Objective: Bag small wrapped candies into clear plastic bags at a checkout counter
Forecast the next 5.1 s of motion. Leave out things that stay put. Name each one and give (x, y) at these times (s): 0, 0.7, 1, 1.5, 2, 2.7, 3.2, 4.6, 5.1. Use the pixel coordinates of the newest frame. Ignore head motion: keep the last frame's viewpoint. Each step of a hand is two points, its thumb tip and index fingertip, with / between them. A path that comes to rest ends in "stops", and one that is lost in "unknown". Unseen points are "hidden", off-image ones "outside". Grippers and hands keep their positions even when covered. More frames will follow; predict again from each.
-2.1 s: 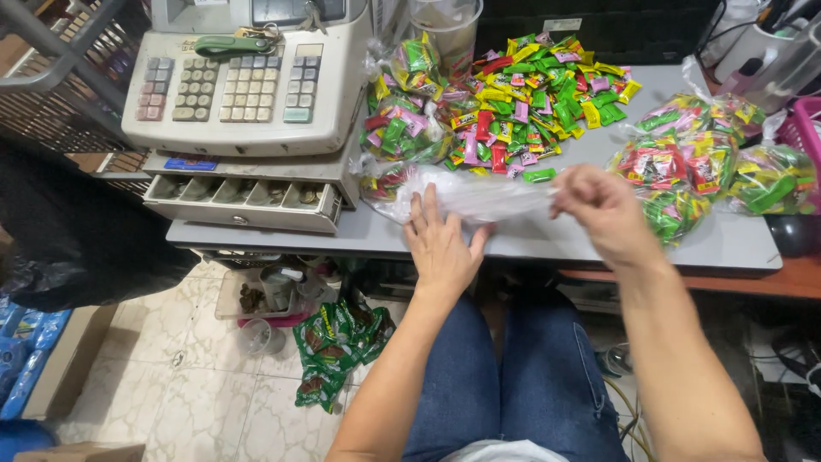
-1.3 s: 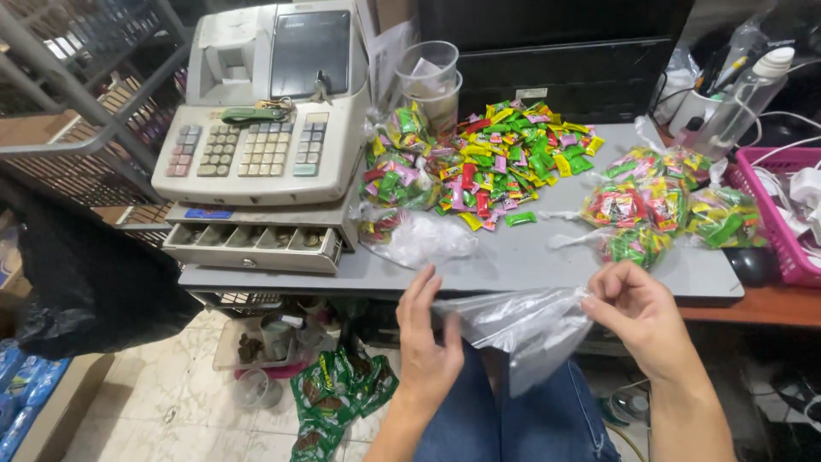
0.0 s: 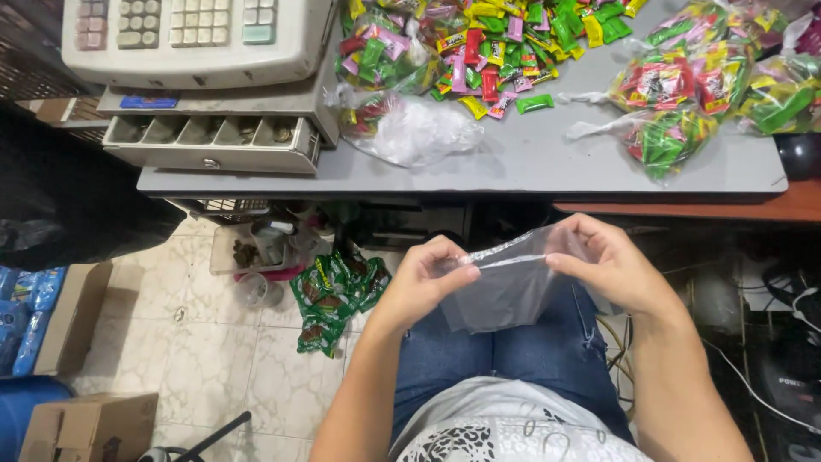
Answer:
clear plastic bag: (494, 282) (480, 271) (470, 274) (451, 280) (506, 273) (482, 243) (478, 238) (577, 48) (566, 49)
empty clear plastic bag: (520, 280) (560, 262) (616, 211) outside outside stops
left hand: (478, 272)/(471, 265) (441, 256)/(425, 239) (419, 256)/(402, 241) (457, 257)/(428, 246) (500, 260)/(471, 254) (457, 253)/(453, 253) (462, 246)/(473, 238) (539, 57)/(582, 43) (566, 57)/(575, 41)
right hand: (544, 260)/(546, 242) (611, 223)/(608, 217) (691, 177)/(682, 169) outside (541, 262)/(548, 260) (504, 271)/(522, 262) (555, 116)/(550, 98) (614, 46)/(629, 20) (613, 14)/(614, 4)

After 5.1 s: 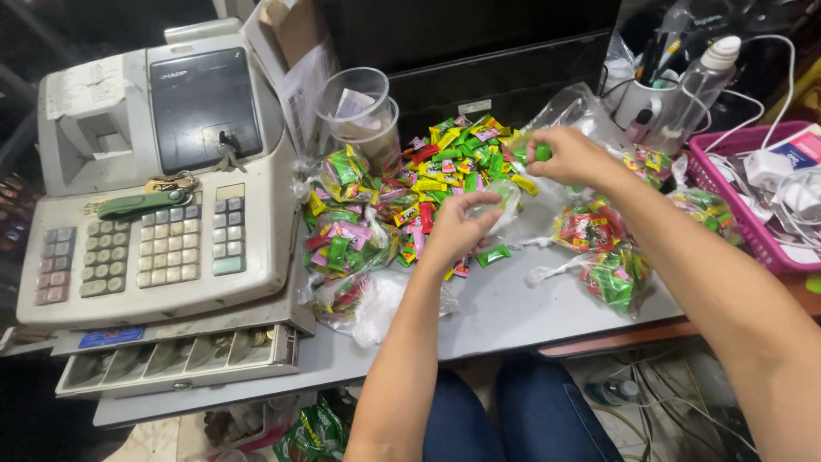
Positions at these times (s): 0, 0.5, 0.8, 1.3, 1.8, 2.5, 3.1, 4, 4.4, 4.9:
clear plastic bag: (498, 209) (487, 220) (481, 197) (498, 233) (491, 235) (502, 238) (494, 229) stops
empty clear plastic bag: (573, 122) (573, 122) (573, 122) (573, 122) (573, 122) (573, 122) (573, 122) (573, 122) (545, 165) (534, 159)
green and yellow wrapped candies: hidden hidden hidden (517, 161) (485, 183) hidden hidden hidden hidden hidden
red wrapped candy: hidden hidden hidden hidden hidden hidden (482, 178) (488, 253) stops
pink wrapped candy: hidden hidden hidden hidden hidden hidden hidden (515, 152) (512, 158) (507, 168)
yellow wrapped candy: hidden hidden hidden hidden hidden hidden hidden hidden (497, 113) (517, 100)
left hand: (499, 216)/(503, 201) (485, 208)/(486, 191) (480, 207)/(476, 173) (496, 232)/(505, 211) (490, 220)/(488, 197) (496, 238)/(505, 206) (494, 219)/(487, 193) (492, 217)/(499, 189) (488, 213)/(492, 187) (489, 211)/(492, 187)
right hand: (527, 174)/(525, 166) (479, 201)/(471, 196) (494, 154)/(492, 142) (519, 180)/(508, 166) (482, 191)/(466, 178) (499, 204)/(497, 188) (480, 192)/(474, 180) (514, 178)/(515, 170) (518, 135)/(508, 117) (532, 113)/(523, 97)

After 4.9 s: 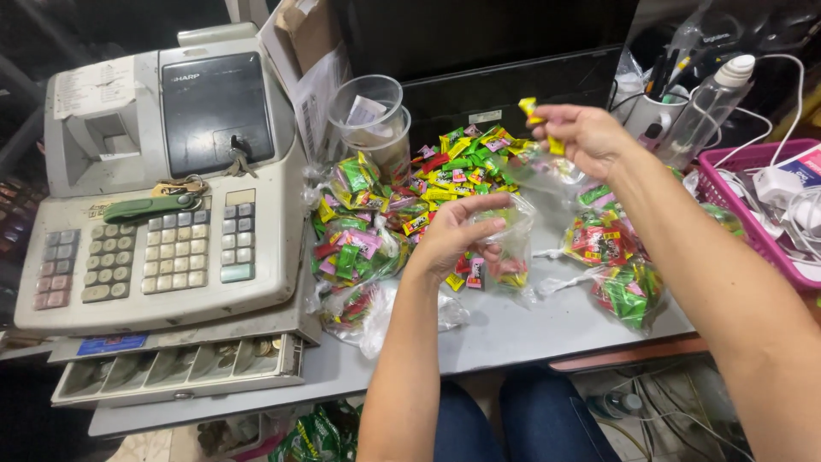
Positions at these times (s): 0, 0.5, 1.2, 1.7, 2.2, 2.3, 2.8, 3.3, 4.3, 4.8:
clear plastic bag: (508, 241) (503, 245) (502, 235) (490, 235) (488, 233) (487, 233) (488, 239) (492, 235) stops
empty clear plastic bag: (549, 172) (538, 217) (544, 179) (599, 122) (582, 153) stops
red wrapped candy: (508, 267) (508, 258) (506, 259) (498, 266) (491, 271) (489, 268) (493, 269) (497, 264) (503, 272) (502, 270)
yellow wrapped candy: (531, 113) (518, 146) (496, 206) hidden hidden hidden hidden hidden hidden hidden
small bunch of wrapped candies: hidden hidden hidden hidden (547, 164) (541, 168) (490, 179) hidden hidden hidden
left hand: (506, 224)/(508, 199) (504, 219)/(497, 189) (504, 225)/(500, 189) (469, 212)/(482, 203) (476, 210)/(482, 199) (476, 210)/(481, 196) (490, 216)/(484, 190) (485, 210)/(481, 180) (493, 218)/(491, 186) (491, 217)/(486, 184)
right hand: (546, 126)/(537, 110) (512, 203)/(518, 220) (546, 217)/(553, 197) (607, 108)/(605, 92) (557, 173)/(552, 163) (556, 170)/(549, 167) (493, 181)/(475, 166) (484, 188)/(468, 164) (516, 147)/(517, 131) (491, 168)/(477, 154)

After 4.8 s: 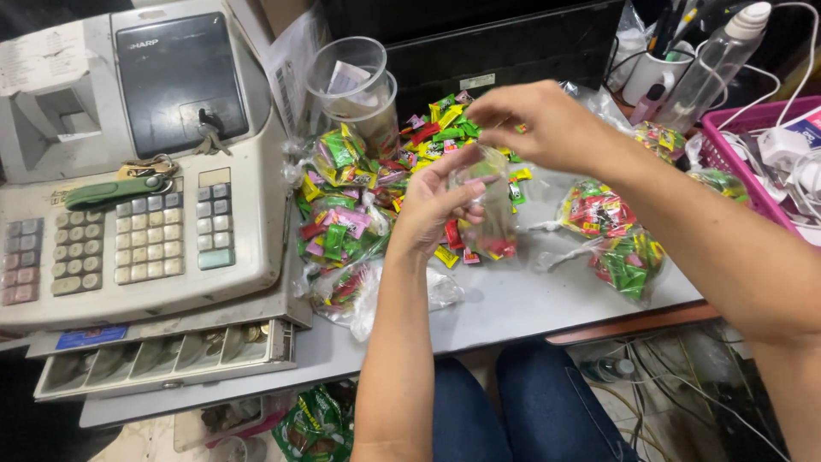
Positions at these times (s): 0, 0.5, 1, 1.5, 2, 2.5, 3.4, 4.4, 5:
yellow and green wrapped candies: hidden hidden hidden hidden (524, 163) (498, 114) hidden hidden hidden
right hand: (484, 137)/(468, 121) (497, 180)/(496, 171) (469, 143)/(462, 135) (503, 172)/(491, 154) (522, 169)/(512, 162) (480, 130)/(484, 108) (545, 228)/(531, 202) (481, 146)/(485, 136) (510, 163)/(507, 159)

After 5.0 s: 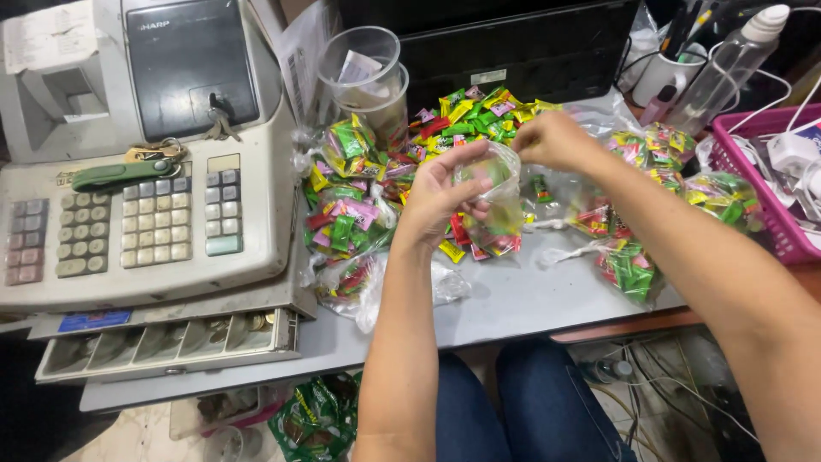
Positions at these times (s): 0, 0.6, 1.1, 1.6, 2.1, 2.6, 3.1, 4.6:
clear plastic bag: (491, 196) (494, 207) (495, 195) (493, 196) (466, 155) (467, 161) (471, 165) (505, 204)
pink wrapped candy: hidden hidden hidden hidden hidden (508, 212) (513, 175) (500, 172)
left hand: (493, 184)/(485, 147) (497, 189)/(489, 146) (495, 187)/(492, 146) (493, 184)/(488, 145) (470, 169)/(447, 113) (466, 166)/(449, 115) (470, 170)/(455, 117) (499, 192)/(499, 141)
right hand: (517, 158)/(515, 154) (501, 169)/(479, 156) (539, 202)/(529, 181) (490, 138)/(488, 118) (486, 247)/(487, 219) (520, 201)/(511, 202) (503, 228)/(492, 203) (529, 162)/(513, 148)

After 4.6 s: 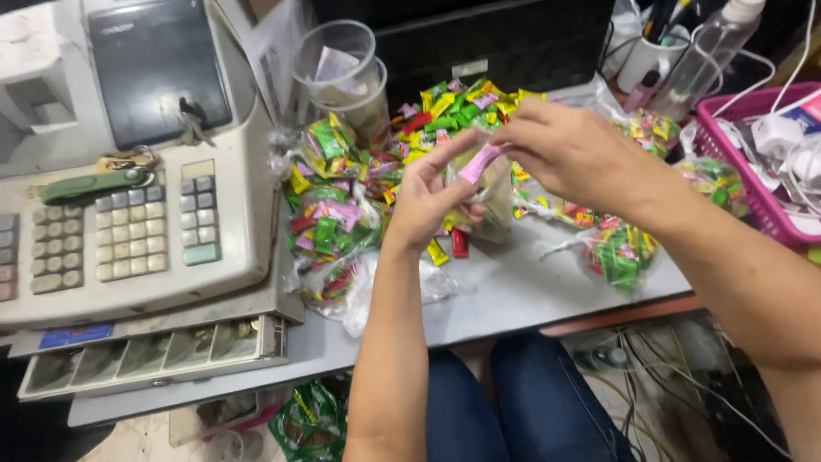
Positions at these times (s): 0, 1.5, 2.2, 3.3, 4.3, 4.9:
clear plastic bag: (486, 195) (454, 417) (465, 379) (507, 451) (521, 423) (524, 413)
left hand: (479, 184)/(478, 131) (478, 413)/(500, 441) (520, 424)/(500, 408) (493, 424)/(511, 403) (513, 421)/(508, 424) (528, 420)/(525, 417)
right hand: (507, 152)/(491, 138) (605, 454)/(578, 458) (556, 460)/(551, 459) (509, 433)/(522, 409) (526, 427)/(537, 418) (531, 417)/(523, 413)

